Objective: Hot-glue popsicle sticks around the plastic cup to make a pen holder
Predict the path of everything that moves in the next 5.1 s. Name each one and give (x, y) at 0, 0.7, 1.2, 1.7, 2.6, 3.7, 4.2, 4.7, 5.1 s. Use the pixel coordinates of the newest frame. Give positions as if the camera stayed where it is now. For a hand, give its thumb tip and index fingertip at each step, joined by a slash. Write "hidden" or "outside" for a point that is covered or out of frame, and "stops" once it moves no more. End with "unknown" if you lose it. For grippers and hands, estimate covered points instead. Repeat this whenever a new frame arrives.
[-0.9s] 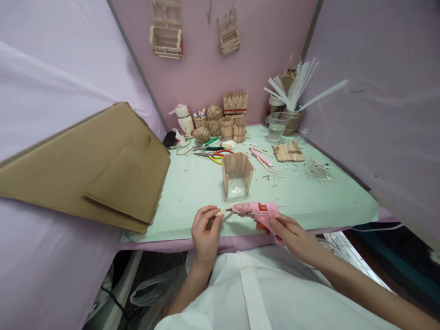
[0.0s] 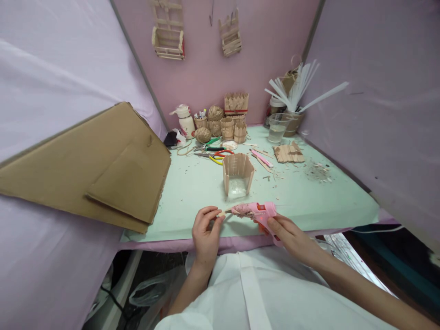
pink hot glue gun: (261, 214) (264, 211) (268, 208) (271, 205) (307, 190) (316, 192) stops
wooden popsicle stick: (223, 214) (225, 212) (228, 211) (230, 210) (231, 210) (236, 205) (234, 190) (228, 189) (227, 190)
left hand: (221, 215)/(222, 212) (220, 215)/(221, 212) (220, 215)/(221, 212) (220, 215)/(222, 212) (220, 214)/(221, 213) (235, 208)/(236, 203) (228, 179)/(233, 173) (228, 181)/(234, 177) (229, 183)/(234, 177)
right hand: (264, 215)/(263, 233) (266, 212)/(266, 230) (269, 209)/(272, 228) (272, 206)/(275, 223) (305, 194)/(303, 198) (240, 202)/(242, 210) (242, 181)/(244, 186) (233, 179)/(238, 183) (231, 177)/(237, 183)

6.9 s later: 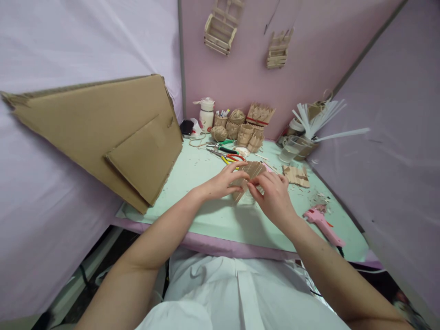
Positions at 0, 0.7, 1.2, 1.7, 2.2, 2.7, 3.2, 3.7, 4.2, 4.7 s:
left hand: (243, 189)/(251, 182) (240, 200)/(245, 163) (240, 200)/(248, 167) (242, 199)/(247, 168) (242, 197)/(247, 171) (245, 201)/(245, 163) (245, 202)/(245, 165) (244, 202)/(245, 166) stops
right hand: (249, 183)/(251, 186) (241, 201)/(278, 177) (240, 198)/(272, 175) (242, 194)/(265, 176) (244, 194)/(266, 177) (253, 190)/(255, 184) (251, 183)/(252, 190) (251, 181)/(254, 191) (256, 188)/(254, 185) (255, 184)/(255, 192)

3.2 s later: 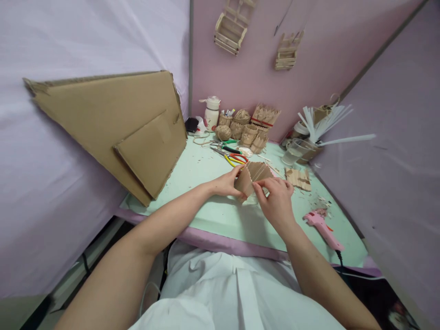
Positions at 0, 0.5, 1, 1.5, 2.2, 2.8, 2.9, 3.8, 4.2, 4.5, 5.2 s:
left hand: (246, 200)/(248, 164) (245, 201)/(248, 165) (243, 204)/(248, 165) (244, 203)/(247, 165) (244, 204)/(248, 165) (246, 204)/(249, 166) (247, 204)/(250, 166) (241, 183)/(241, 162) (237, 165)/(237, 156) (234, 162)/(234, 161) (233, 162)/(234, 161)
right hand: (254, 182)/(254, 189) (253, 180)/(255, 191) (258, 187)/(256, 184) (257, 183)/(257, 191) (269, 188)/(268, 180) (257, 202)/(259, 188) (258, 202)/(260, 188) (266, 201)/(271, 182) (326, 185)/(324, 196) (318, 184)/(318, 187) unknown

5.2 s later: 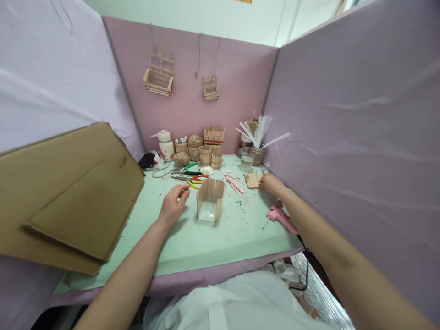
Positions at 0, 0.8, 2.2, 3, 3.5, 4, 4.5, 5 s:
wooden popsicle stick: hidden hidden hidden (247, 191) (223, 242) (198, 228) (189, 221) (192, 225)
left hand: (188, 190)/(191, 188) (188, 190)/(191, 189) (189, 190)/(191, 189) (186, 202)/(191, 200) (220, 246)/(227, 237) (198, 230)/(199, 228) (183, 217)/(182, 216) (188, 220)/(188, 217)

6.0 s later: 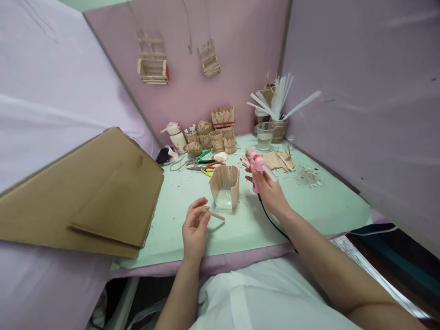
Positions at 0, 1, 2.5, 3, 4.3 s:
pink hot glue gun: (258, 165) (232, 210) (237, 213) (244, 231) (244, 233)
wooden popsicle stick: (216, 215) (216, 222) (214, 226) (211, 231) (211, 230)
left hand: (208, 212)/(209, 210) (209, 216)/(208, 217) (202, 233)/(201, 229) (204, 235)/(205, 232) (204, 236)/(206, 233)
right hand: (254, 168)/(247, 163) (233, 216)/(224, 219) (236, 217)/(230, 225) (246, 233)/(239, 244) (244, 235)/(238, 246)

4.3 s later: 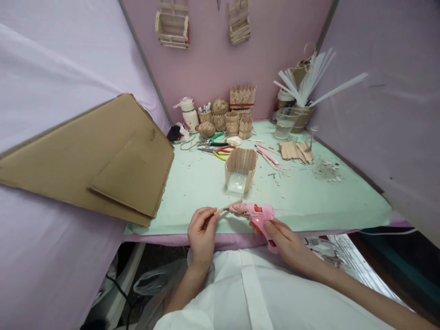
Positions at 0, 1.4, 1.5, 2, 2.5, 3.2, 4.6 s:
pink hot glue gun: (260, 215) (266, 208) (267, 208) (288, 199) (324, 192) stops
wooden popsicle stick: (223, 210) (227, 207) (227, 207) (228, 207) (226, 195) (225, 186) (235, 183)
left hand: (215, 214)/(217, 211) (215, 213)/(217, 211) (215, 213)/(217, 211) (215, 212)/(216, 210) (215, 200)/(215, 198) (223, 187)/(229, 186) (233, 169)/(237, 173)
right hand: (261, 217)/(249, 227) (268, 210)/(259, 218) (268, 210)/(259, 218) (287, 204)/(283, 217) (321, 197)/(333, 198) (223, 190)/(227, 191) (241, 174)/(241, 175)

